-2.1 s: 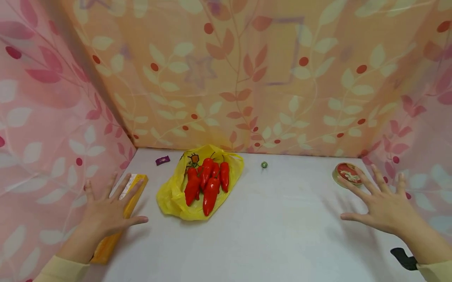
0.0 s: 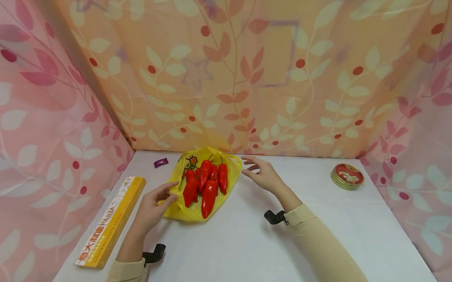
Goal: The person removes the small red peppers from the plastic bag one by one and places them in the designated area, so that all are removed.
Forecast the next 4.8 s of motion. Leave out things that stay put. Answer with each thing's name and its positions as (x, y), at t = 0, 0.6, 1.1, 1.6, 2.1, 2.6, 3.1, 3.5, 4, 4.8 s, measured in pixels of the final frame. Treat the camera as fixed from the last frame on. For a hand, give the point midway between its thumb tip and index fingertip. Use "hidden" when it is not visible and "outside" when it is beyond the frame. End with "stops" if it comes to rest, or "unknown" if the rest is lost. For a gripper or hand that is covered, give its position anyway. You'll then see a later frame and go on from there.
small red pepper: (223, 179) (223, 179) (223, 178) (224, 180) (229, 186) (242, 187) (264, 191) (285, 194) (315, 198) (340, 208)
right hand: (241, 165) (221, 167) (219, 168) (219, 171) (224, 177) (237, 175) (260, 178) (282, 182) (312, 186) (336, 196)

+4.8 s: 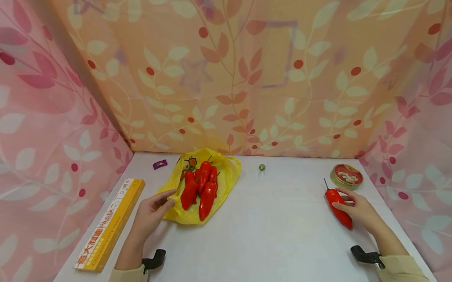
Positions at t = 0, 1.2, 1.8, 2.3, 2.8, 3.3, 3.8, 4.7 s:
small red pepper: (208, 201) (208, 201) (208, 201) (208, 201) (208, 201) (207, 200) (208, 200) (247, 193)
right hand: (336, 196) (305, 180) (261, 180) (231, 177) (212, 181) (205, 184) (205, 185) (248, 173)

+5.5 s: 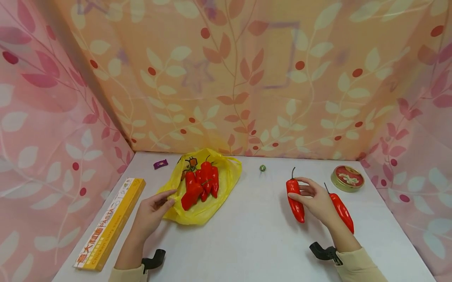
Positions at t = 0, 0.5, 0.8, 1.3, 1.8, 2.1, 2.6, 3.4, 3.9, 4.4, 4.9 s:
small red pepper: (295, 200) (322, 208) (329, 211) (330, 214) stops
right hand: (293, 186) (317, 194) (324, 197) (324, 201) (325, 199) (318, 189) (292, 182) (244, 186) (214, 190) (201, 188) (191, 193)

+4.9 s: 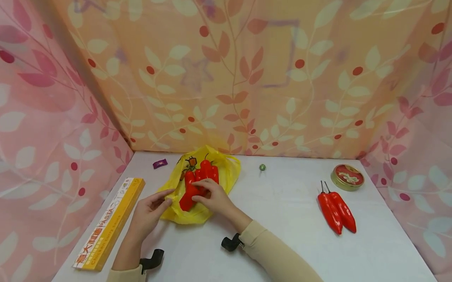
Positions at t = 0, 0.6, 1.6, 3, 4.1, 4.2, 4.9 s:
small red pepper: (189, 197) (201, 187) (263, 206) (314, 214) (319, 215) (317, 211) (317, 211)
right hand: (190, 192) (211, 173) (254, 188) (310, 201) (310, 196) (307, 193) (252, 176)

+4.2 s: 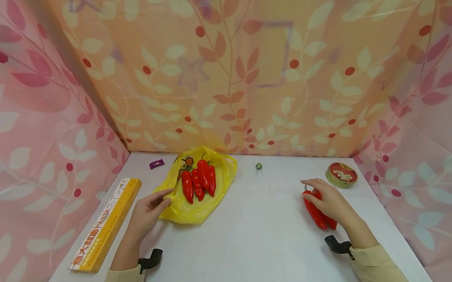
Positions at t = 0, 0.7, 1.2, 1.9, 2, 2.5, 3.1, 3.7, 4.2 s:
small red pepper: (203, 173) (203, 173) (203, 173) (202, 170) (202, 170) (205, 173) (224, 181) (248, 186) (279, 195)
right hand: (302, 191) (249, 175) (210, 171) (194, 170) (195, 170) (196, 169) (215, 169) (244, 175) (276, 182)

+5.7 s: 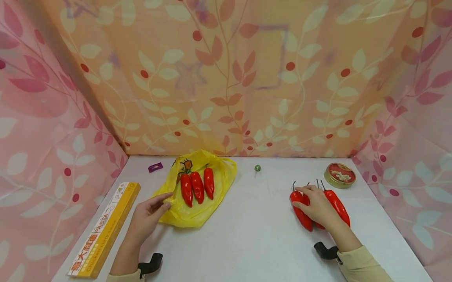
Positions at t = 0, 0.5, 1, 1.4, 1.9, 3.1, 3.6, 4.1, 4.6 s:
small red pepper: (208, 183) (208, 183) (208, 183) (208, 183) (207, 181) (219, 195) (242, 199) (270, 204) (287, 209)
right hand: (294, 196) (271, 183) (239, 176) (217, 174) (202, 172) (211, 188) (234, 191) (265, 193) (281, 197)

